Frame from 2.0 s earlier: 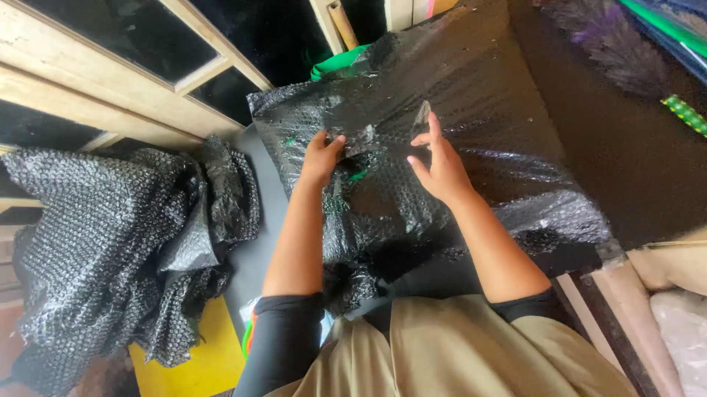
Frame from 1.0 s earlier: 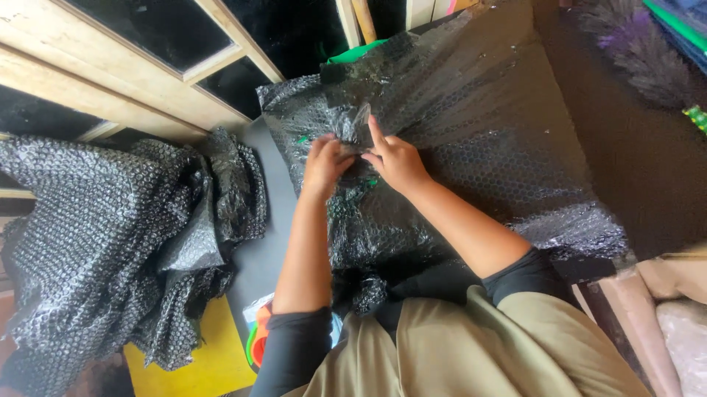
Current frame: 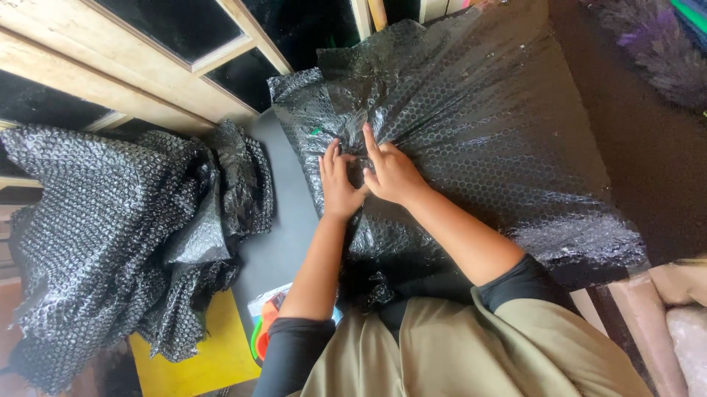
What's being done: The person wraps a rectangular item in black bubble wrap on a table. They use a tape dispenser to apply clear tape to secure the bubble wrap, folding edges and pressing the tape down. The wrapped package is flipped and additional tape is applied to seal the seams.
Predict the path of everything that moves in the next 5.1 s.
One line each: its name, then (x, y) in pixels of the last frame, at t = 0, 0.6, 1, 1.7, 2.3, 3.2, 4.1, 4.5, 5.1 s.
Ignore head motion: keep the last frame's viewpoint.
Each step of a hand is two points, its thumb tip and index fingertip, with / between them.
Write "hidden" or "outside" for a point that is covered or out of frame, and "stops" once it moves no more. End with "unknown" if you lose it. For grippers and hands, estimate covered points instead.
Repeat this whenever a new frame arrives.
black bubble-wrapped package: (453, 152) (457, 157) (460, 156) (457, 158) (460, 159) (466, 161) (472, 167) (459, 187) (459, 187)
clear tape strip: (365, 128) (376, 119) (389, 160) (369, 172) (375, 174) hidden hidden hidden hidden
left hand: (374, 176)/(354, 160) (358, 178)/(364, 166) (383, 203)/(368, 165) (377, 206)/(366, 180) (379, 205)/(358, 185) (374, 203)/(375, 185) (395, 206)/(373, 167) (356, 187)/(353, 168) (303, 357)/(261, 330)
right hand: (365, 170)/(364, 126) (385, 154)/(379, 112) (401, 170)/(402, 160) (376, 175)/(381, 170) (386, 180)/(393, 180) (378, 212)/(386, 175) (384, 223)/(388, 173) (401, 176)/(407, 148) (450, 333)/(444, 314)

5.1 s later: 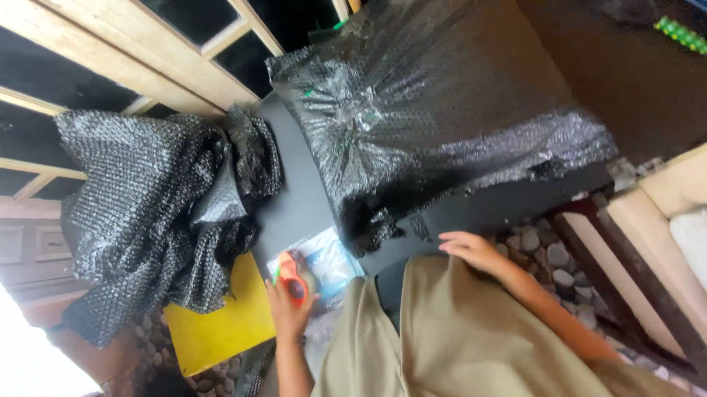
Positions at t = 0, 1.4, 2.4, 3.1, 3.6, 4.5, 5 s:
orange tape dispenser: (293, 280) (498, 275) (459, 252) (478, 247) (511, 258) (515, 255) (497, 254)
clear tape strip: hidden hidden hidden (555, 247) (552, 218) (591, 204) (582, 196)
left hand: (317, 295)/(277, 275) (505, 320)/(471, 250) (460, 273)/(450, 281) (480, 280)/(463, 274) (503, 294)/(485, 288) (507, 288)/(491, 285) (495, 283)/(478, 290)
right hand: (446, 249)/(440, 237) (526, 255)/(544, 213) (502, 235)/(511, 231) (570, 235)/(583, 238) (558, 204)/(568, 208) (594, 210)/(598, 205) (587, 188)/(585, 184)

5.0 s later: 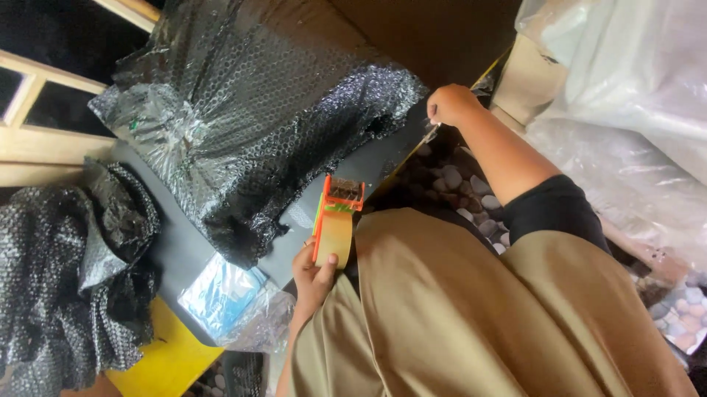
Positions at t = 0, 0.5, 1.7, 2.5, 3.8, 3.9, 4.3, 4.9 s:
orange tape dispenser: (336, 223) (332, 221) (310, 232) (320, 226) (334, 236) (340, 234) (359, 229) (364, 227)
clear tape strip: hidden hidden hidden hidden (365, 195) (371, 193) (386, 186) (393, 187)
left hand: (333, 253)/(328, 263) (327, 249)/(328, 251) (317, 261)/(306, 265) (333, 260)/(323, 258) (339, 274)/(333, 267) (341, 270)/(336, 264) (362, 266)/(352, 262) (368, 262)/(357, 259)
right hand: (433, 122)/(431, 119) (430, 93)/(434, 91) (328, 206)/(332, 211) (332, 210)/(345, 198) (357, 197)/(358, 193) (365, 192)/(366, 189) (386, 188)/(387, 180) (382, 179)/(390, 167)

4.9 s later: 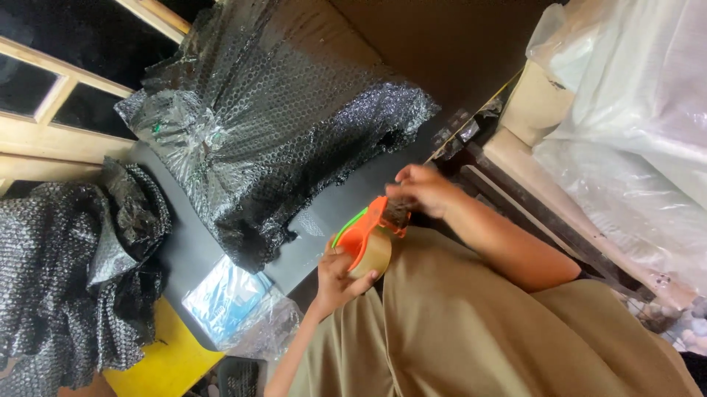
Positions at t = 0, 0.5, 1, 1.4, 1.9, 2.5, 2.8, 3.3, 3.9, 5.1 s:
orange tape dispenser: (369, 237) (348, 237) (339, 246) (339, 246) (332, 240) (318, 249) (320, 252) (330, 253) (344, 264) (352, 249)
clear tape strip: (398, 200) (422, 184) (422, 157) (424, 155) (418, 161) stops
clear tape strip: hidden hidden hidden hidden hidden hidden hidden (340, 243) (362, 221) (404, 189)
left hand: (371, 271)/(360, 268) (355, 273)/(346, 266) (343, 279)/(336, 273) (345, 279)/(337, 271) (340, 274)/(330, 269) (328, 280)/(317, 277) (331, 282)/(317, 283) (331, 280)/(319, 284) (339, 294)/(326, 296) (353, 283)/(344, 282)
right hand: (387, 191)/(396, 180) (420, 184)/(421, 168) (426, 158)/(420, 146) (424, 157)/(426, 134) (349, 211)/(346, 189) (337, 226)/(340, 226) (335, 244)/(342, 240) (353, 233)/(364, 232) (360, 221)/(371, 224) (399, 186)/(404, 179)

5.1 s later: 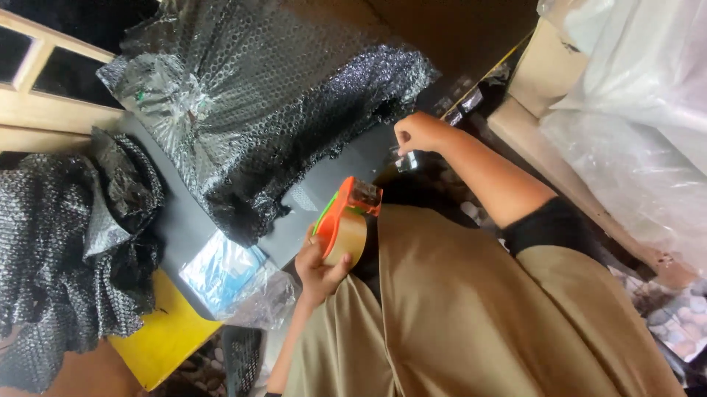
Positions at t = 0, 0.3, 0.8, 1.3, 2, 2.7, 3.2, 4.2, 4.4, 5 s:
orange tape dispenser: (347, 221) (331, 225) (309, 219) (301, 222) (312, 222) (324, 230) (310, 224) (303, 221) (298, 221) (303, 229)
clear tape strip: hidden hidden hidden hidden (321, 203) (357, 190) (361, 192) hidden hidden (361, 175)
left hand: (347, 255)/(338, 254) (334, 258)/(322, 262) (316, 250)/(307, 250) (312, 250)/(296, 256) (310, 240)/(302, 248) (315, 253)/(306, 258) (316, 257)/(305, 258) (300, 252)/(294, 257) (301, 251)/(293, 255) (307, 250)/(295, 260)
right hand: (400, 156)/(405, 148) (405, 152)/(409, 144) (327, 178)/(327, 159) (316, 197)/(320, 197) (331, 195)/(342, 194) (353, 191)/(357, 192) (359, 185)/(368, 180) (319, 169)/(320, 157) (308, 194)/(306, 180) (303, 214)/(309, 210)

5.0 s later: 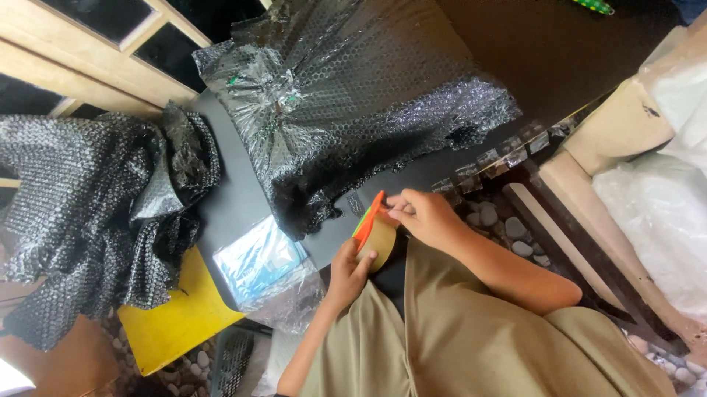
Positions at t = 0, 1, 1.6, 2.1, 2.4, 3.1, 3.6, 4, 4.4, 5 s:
orange tape dispenser: (376, 230) (382, 247) (385, 234) (293, 228) (241, 252) (244, 263) stops
clear tape strip: hidden (419, 198) (413, 200) (426, 212) (429, 214) (423, 210) (423, 210) (423, 210) (423, 210) hidden
left hand: (374, 251)/(359, 259) (366, 266)/(356, 272) (370, 254)/(357, 264) (298, 260)/(273, 254) (250, 258)/(248, 284) (295, 239)/(277, 231) (384, 172)/(374, 149) (384, 176)/(373, 157) (373, 161)/(373, 158) (377, 172)/(374, 152)
right hand: (390, 212)/(396, 210) (424, 189)/(433, 191) (400, 198)/(412, 209) (424, 204)/(427, 198) (423, 213)/(424, 209) (405, 176)/(398, 173) (403, 150)/(397, 137) (407, 167)/(404, 157) (401, 173)/(392, 154) (396, 125)/(400, 136)

